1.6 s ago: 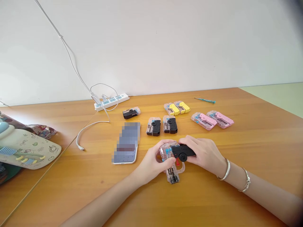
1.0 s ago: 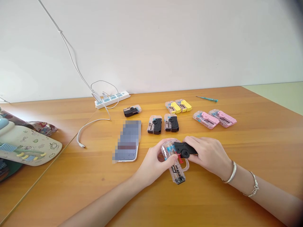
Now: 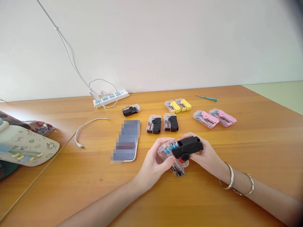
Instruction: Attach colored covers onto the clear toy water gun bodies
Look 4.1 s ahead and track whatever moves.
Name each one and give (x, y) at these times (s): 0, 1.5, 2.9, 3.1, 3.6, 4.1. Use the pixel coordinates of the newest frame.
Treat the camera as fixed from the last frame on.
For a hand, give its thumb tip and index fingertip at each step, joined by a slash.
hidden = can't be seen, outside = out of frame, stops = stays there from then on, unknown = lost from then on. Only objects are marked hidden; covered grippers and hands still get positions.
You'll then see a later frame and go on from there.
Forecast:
clear water gun body: (172, 160) (180, 193) stops
black water gun cover: (188, 147) (183, 151) (166, 141) (166, 140) (172, 141) (172, 155)
small black round cap: (185, 156) (183, 160) hidden hidden hidden (179, 139)
left hand: (175, 155)/(173, 143) (177, 158)/(175, 161) (166, 147)/(164, 159) (164, 145)/(166, 155) (170, 152)/(178, 148) (165, 153)/(179, 152)
right hand: (185, 152)/(180, 143) (183, 153)/(179, 142) (173, 147)/(176, 151) (175, 143)/(175, 147) (185, 140)/(181, 141) (180, 149)/(173, 146)

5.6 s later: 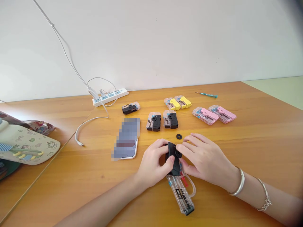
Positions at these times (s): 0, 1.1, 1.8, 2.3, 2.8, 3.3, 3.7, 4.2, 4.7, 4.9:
black water gun cover: (174, 158) (172, 155) (168, 150) (164, 147) (162, 144) (160, 143) (165, 145) (170, 148) (172, 151) (170, 148)
small black round cap: (178, 153) hidden hidden hidden hidden (170, 146) (178, 143) (178, 150) (175, 150) (174, 148)
left hand: (173, 156)/(177, 160) (170, 151)/(175, 156) (166, 144)/(174, 151) (162, 141)/(171, 148) (163, 140)/(169, 142) (161, 139)/(166, 144) (166, 142)/(169, 144) (172, 149)/(175, 150) (177, 152)/(177, 153) (175, 148)/(176, 152)
right hand: (182, 154)/(181, 155) (182, 145)/(179, 148) (182, 145)/(175, 146) (175, 150)/(165, 141) (173, 146)/(165, 138) (172, 146)/(172, 148) (180, 142)/(178, 143) (179, 149)/(184, 151) (179, 149)/(180, 154) (179, 149)/(175, 150)

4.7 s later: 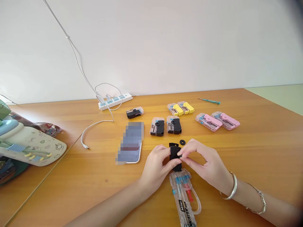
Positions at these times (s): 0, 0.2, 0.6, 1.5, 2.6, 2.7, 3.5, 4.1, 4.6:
black water gun cover: (176, 156) (174, 154) (174, 153) (172, 154) (169, 136) (170, 137) (175, 142) (177, 145) (178, 145)
small black round cap: (182, 142) (182, 142) (182, 142) (182, 142) (182, 142) (182, 142) (181, 148) (179, 152) (179, 153)
small black round cap: (180, 156) (179, 154) (180, 154) (179, 153) (173, 142) (174, 142) hidden hidden hidden
left hand: (181, 158)/(181, 159) (179, 154)/(180, 158) (178, 155)/(180, 156) (175, 155)/(178, 157) (170, 146)/(175, 143) (170, 146)/(175, 144) (175, 153)/(181, 151) (176, 156)/(177, 157) (176, 155)/(175, 159)
right hand: (184, 155)/(185, 160) (184, 155)/(180, 156) (184, 155)/(181, 155) (181, 154)/(183, 155) (188, 141)/(182, 140) (187, 142)/(181, 140) (183, 150)/(183, 149) (179, 152)/(179, 151) (180, 153)/(182, 155)

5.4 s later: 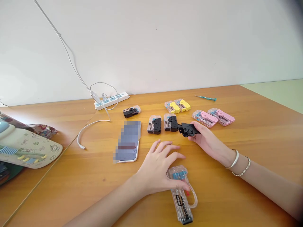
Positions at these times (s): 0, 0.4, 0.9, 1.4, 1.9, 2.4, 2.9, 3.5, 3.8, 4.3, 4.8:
clear water gun body: (181, 195) (177, 180) (174, 156) (160, 152) (166, 163) (169, 169) (171, 172) (171, 173) (172, 167) (174, 153) (172, 149)
black water gun cover: (188, 130) (183, 130) (180, 132) (174, 146) (179, 154) (180, 157) (180, 158) (179, 159) (180, 153) (184, 143) (181, 146)
small black round cap: (191, 132) (182, 134) (178, 136) (171, 152) (175, 160) (176, 164) (176, 165) (175, 165) (178, 160) (182, 148) (175, 147)
left hand: (191, 193)/(186, 160) (180, 165)/(181, 157) (167, 143)/(165, 140) (158, 136)/(156, 136) (166, 142)/(170, 143) (167, 145)/(172, 149) (166, 145)/(172, 151) (166, 144)/(171, 150) (166, 143)/(170, 143) (178, 161)/(170, 135) (176, 156)/(165, 132)
right hand: (194, 122)/(190, 128) (187, 127)/(182, 124) (186, 129)/(180, 124) (178, 144)/(178, 140) (176, 153)/(170, 149) (176, 156)/(173, 153) (176, 156)/(172, 155) (175, 157)/(173, 156) (177, 149)/(175, 147) (182, 137)/(178, 136) (180, 146)/(172, 136)

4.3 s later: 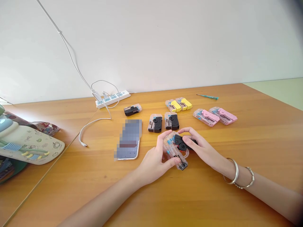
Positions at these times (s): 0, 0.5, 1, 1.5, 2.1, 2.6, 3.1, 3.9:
clear water gun body: (174, 151) (172, 147) (177, 152) (189, 124) hidden hidden (187, 120) (187, 120)
black water gun cover: (185, 142) (182, 144) (186, 153) (194, 123) (194, 121) stops
small black round cap: (182, 146) (176, 146) hidden hidden hidden hidden hidden hidden
clear water gun body: (169, 120) (169, 120) (169, 120) (169, 120) (169, 120) (169, 125) (173, 137) (171, 152)
black water gun cover: (175, 122) (175, 122) (175, 122) (175, 122) (175, 122) (175, 125) (183, 143) (184, 146)
left hand: (179, 159)/(170, 133) (176, 154)/(166, 131) (177, 154)/(173, 134) (173, 157)/(184, 154) (177, 162)/(188, 160) (179, 167)/(187, 165) (169, 146)/(166, 138) (174, 154)/(171, 132)
right hand: (182, 135)/(178, 134) (180, 145)/(173, 135) (181, 164)/(170, 132) (191, 129)/(187, 112) (182, 122)/(179, 114) (169, 134)/(170, 119) (181, 149)/(180, 132) (196, 154)/(186, 155)

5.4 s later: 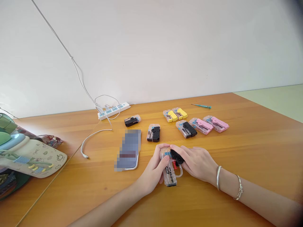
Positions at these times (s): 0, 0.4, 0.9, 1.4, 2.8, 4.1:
clear water gun body: (169, 168) (172, 166) (172, 167) (167, 165) (173, 181) (173, 181)
black water gun cover: (177, 156) (179, 153) (181, 152) (181, 154) (176, 156) (163, 149)
left hand: (168, 154)/(169, 149) (169, 153)/(169, 146) (172, 159)/(170, 146) (174, 165)/(167, 150) (169, 158)/(168, 160) (162, 153)/(156, 165)
right hand: (182, 156)/(171, 147) (184, 153)/(174, 143) (186, 154)/(175, 141) (184, 155)/(176, 149) (180, 158)/(177, 149) (170, 154)/(172, 159)

